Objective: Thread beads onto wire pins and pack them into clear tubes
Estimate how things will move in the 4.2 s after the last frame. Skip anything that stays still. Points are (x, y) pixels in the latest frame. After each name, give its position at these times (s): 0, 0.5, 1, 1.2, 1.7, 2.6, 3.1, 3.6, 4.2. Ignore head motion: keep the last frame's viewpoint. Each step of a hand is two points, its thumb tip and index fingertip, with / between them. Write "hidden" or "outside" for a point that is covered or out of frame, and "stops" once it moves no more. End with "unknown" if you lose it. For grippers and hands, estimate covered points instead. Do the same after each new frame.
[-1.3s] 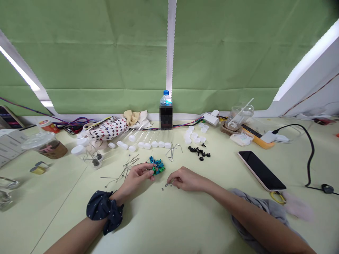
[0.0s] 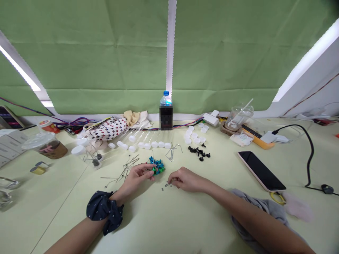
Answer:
wire pin with green bead: (154, 169) (154, 171) (153, 172) (156, 171) (158, 175) (160, 177) stops
small silver hex key: (169, 181) (168, 171) (167, 172) (168, 171) (166, 174) stops
left hand: (154, 173)/(156, 167) (154, 174)/(156, 168) (156, 177)/(158, 169) (155, 174)/(159, 167) (158, 180)/(158, 175) (161, 182)/(157, 177) (162, 182)/(159, 178) stops
right hand: (175, 182)/(169, 186) (172, 173)/(165, 175) (171, 173)/(164, 176) (172, 172)/(165, 174) (169, 174)/(162, 175) (167, 176)/(162, 175) (167, 174)/(168, 177) (169, 174)/(168, 178) (166, 174)/(167, 180)

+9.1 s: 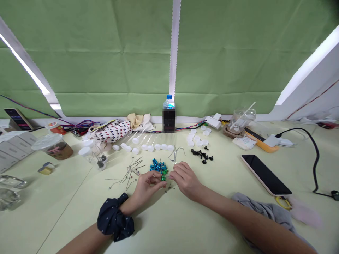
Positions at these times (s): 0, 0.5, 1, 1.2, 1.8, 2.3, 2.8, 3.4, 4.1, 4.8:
wire pin with green bead: (163, 179) (164, 179) (163, 179) (163, 179) (164, 180) (162, 178) (154, 168) (151, 166) stops
small silver hex key: (169, 176) (169, 176) (169, 176) (168, 176) (169, 177) (169, 176) (176, 167) (179, 169) stops
left hand: (166, 183)/(163, 179) (166, 183)/(163, 179) (166, 184)/(163, 181) (166, 184)/(163, 181) (166, 185)/(164, 181) (165, 182)/(163, 179) (156, 171)/(155, 168) (153, 169)/(152, 165) stops
right hand: (172, 177)/(172, 179) (173, 177)/(170, 179) (174, 176)/(170, 178) (173, 178)/(172, 181) (173, 178)/(172, 183) (173, 177)/(171, 180) (178, 166)/(179, 169) (178, 169)/(181, 171) (196, 155)/(192, 153) (194, 155)/(191, 157)

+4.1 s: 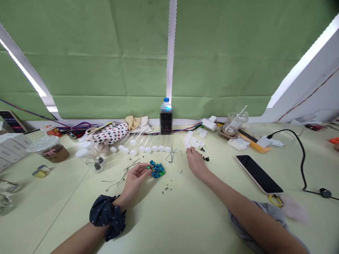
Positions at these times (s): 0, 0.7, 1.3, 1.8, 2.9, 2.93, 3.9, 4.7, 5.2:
wire pin with green bead: (149, 167) (149, 168) (152, 169) (156, 174) stops
black flanged plastic cap: hidden hidden (178, 162) (166, 172) (165, 174) stops
left hand: (151, 170)/(150, 166) (150, 170)/(150, 165) (151, 171)/(152, 167) (157, 178)/(157, 172) (158, 178)/(158, 175) stops
right hand: (192, 156)/(188, 154) (191, 157)/(188, 158) (177, 164)/(174, 163) (168, 176)/(165, 171) (166, 178)/(166, 173) (166, 178)/(166, 173) (165, 176)/(167, 181) (167, 172)/(168, 180) (166, 173)/(166, 179)

